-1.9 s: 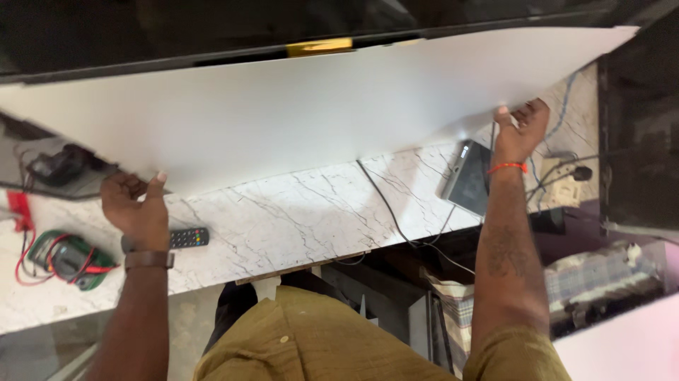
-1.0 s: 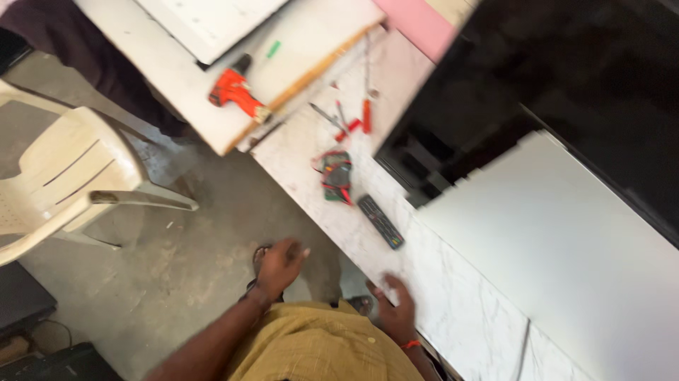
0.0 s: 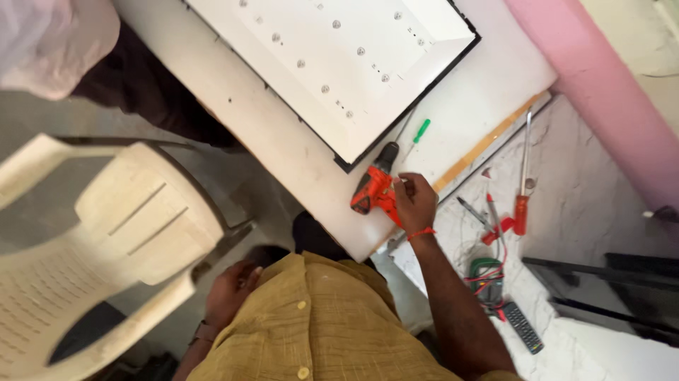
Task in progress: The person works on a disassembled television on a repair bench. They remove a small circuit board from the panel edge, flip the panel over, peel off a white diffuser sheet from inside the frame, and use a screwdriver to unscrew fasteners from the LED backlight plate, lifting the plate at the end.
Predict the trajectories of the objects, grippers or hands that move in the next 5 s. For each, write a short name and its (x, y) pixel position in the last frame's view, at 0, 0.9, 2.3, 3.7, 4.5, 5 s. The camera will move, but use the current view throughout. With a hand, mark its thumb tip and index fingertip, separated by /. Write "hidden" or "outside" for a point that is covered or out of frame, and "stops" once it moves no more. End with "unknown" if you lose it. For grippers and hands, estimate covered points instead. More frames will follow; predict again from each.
orange cordless drill: (378, 188) (385, 175) stops
green-handled screwdriver: (419, 134) (419, 134) (424, 168) (369, 96) (370, 89) (346, 109)
left hand: (260, 271)/(254, 260) (319, 171)/(325, 155) (331, 155)/(333, 152) (330, 149)/(328, 152) (327, 163)/(331, 147) (325, 159)/(329, 147)
right hand: (395, 178)/(397, 176) (334, 216)/(341, 215) (422, 207)/(438, 213) (360, 152)/(413, 144) (355, 145)/(409, 131) (333, 172)/(341, 172)

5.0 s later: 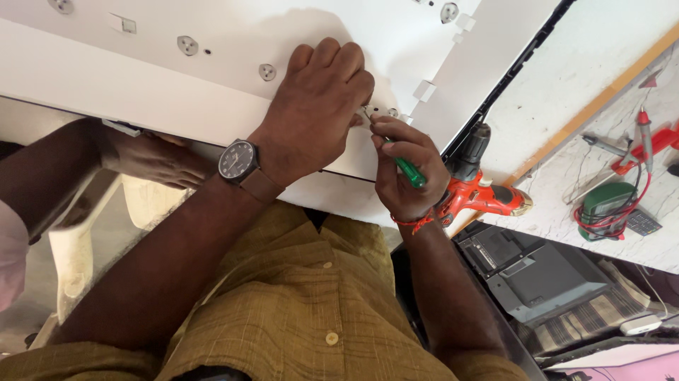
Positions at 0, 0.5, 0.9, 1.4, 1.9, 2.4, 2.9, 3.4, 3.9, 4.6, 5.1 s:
green-handled screwdriver: (402, 164) (405, 161) (385, 176) (395, 164) (383, 180) (433, 115) (426, 110) (446, 99) (437, 115) (502, 20) outside
left hand: (358, 116)/(358, 100) (359, 111)/(360, 97) (355, 110)/(360, 93) (355, 112)/(358, 98) (349, 107)/(361, 94) (364, 120)/(358, 106) (361, 109)/(361, 102) (362, 110)/(360, 102) (360, 102)/(356, 100) (392, 31)/outside (396, 27)/(393, 17)
right hand: (378, 137)/(391, 144) (378, 132)/(391, 140) (374, 136)/(373, 146) (368, 129)/(382, 141) (369, 133)/(369, 137) (389, 105)/(407, 100) (388, 107)/(405, 102) (429, 111)/(425, 104) (422, 129)/(418, 125) (473, 16)/outside outside

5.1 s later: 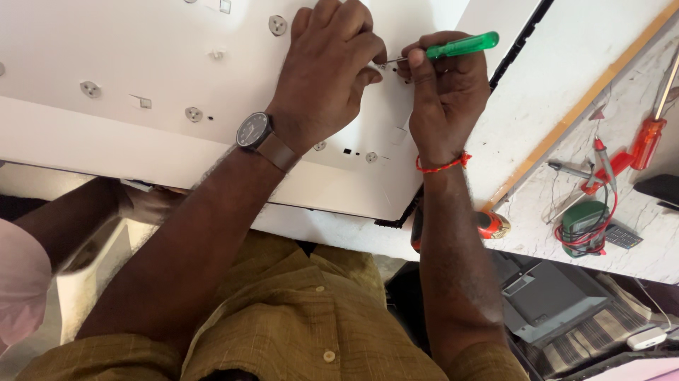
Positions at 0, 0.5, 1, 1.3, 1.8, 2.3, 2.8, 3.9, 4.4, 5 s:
green-handled screwdriver: (450, 49) (446, 32) (433, 91) (421, 106) (469, 104) (472, 103) outside outside outside (478, 8)
left hand: (374, 76)/(371, 69) (373, 78)/(371, 68) (371, 76)/(371, 68) (377, 74)/(372, 74) (390, 71)/(379, 67) (380, 72)/(379, 72) (265, 134)/(249, 121) outside outside outside
right hand: (416, 51)/(427, 42) (412, 40)/(421, 33) (397, 79)/(414, 73) (398, 80)/(408, 84) (435, 72)/(454, 76) (436, 80)/(458, 82) outside outside outside outside

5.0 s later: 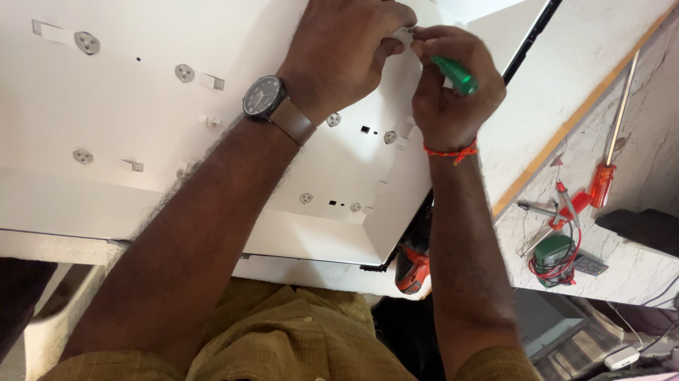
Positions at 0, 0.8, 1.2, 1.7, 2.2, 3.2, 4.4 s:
green-handled screwdriver: (448, 68) (490, 107) (466, 111) (376, 92) (379, 124) (394, 128) (353, 129)
left hand: (400, 45)/(406, 27) (423, 24)/(410, 19) (209, 156)/(206, 140) (257, 133)/(232, 80) (204, 137)/(169, 92) (290, 99)/(293, 91) outside
right hand: (431, 49)/(429, 48) (457, 86)/(485, 82) (430, 93)/(453, 86) (337, 89)/(349, 82) (344, 123)/(353, 117) (363, 127)/(367, 122) (322, 134)/(327, 124)

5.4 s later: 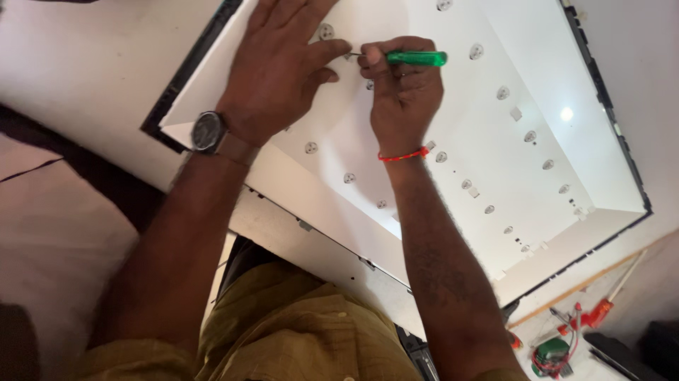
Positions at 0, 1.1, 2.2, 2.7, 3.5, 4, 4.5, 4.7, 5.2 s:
green-handled screwdriver: (405, 58) (401, 79) (427, 94) (434, 65) (403, 91) (468, 112) (486, 52) (433, 63) (413, 69)
left hand: (330, 78)/(337, 54) (329, 84)/(331, 66) (365, 64)/(369, 53) (357, 68)/(362, 51) (361, 72)/(357, 61) (369, 63)/(366, 54) (356, 74)/(356, 58) (341, 72)/(349, 53) (345, 63)/(339, 70)
right hand: (372, 51)/(384, 47) (369, 72)/(378, 65) (406, 76)/(409, 65) (397, 52)/(412, 51) (388, 74)/(384, 69) (439, 90)/(454, 90) (448, 31)/(460, 30) (399, 52)/(411, 49) (380, 63)/(393, 59)

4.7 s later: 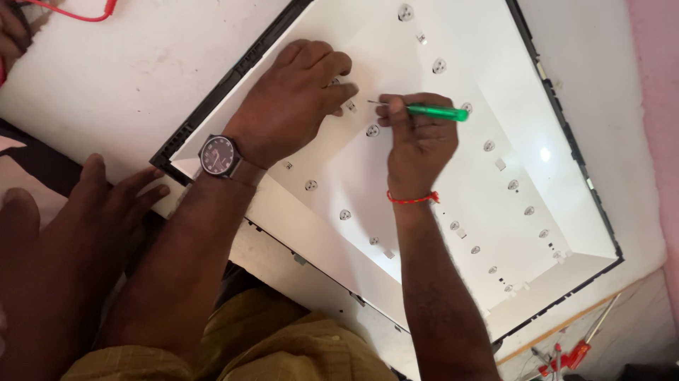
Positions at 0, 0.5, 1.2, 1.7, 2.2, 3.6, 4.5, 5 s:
green-handled screwdriver: (425, 110) (407, 114) (397, 126) (369, 155) (474, 158) (478, 36) (423, 103) (503, 159)
left hand: (340, 111)/(349, 95) (344, 103)/(338, 109) (337, 102)/(336, 105) (346, 104)/(340, 103) (345, 117)/(346, 113) (392, 58)/(403, 43) (402, 44)/(414, 39) (401, 43)/(388, 49)
right hand: (395, 98)/(406, 96) (377, 106)/(389, 103) (370, 117)/(378, 112) (369, 134)/(358, 125) (446, 130)/(458, 133) (443, 33)/(456, 33) (433, 80)/(428, 69) (476, 124)/(494, 129)

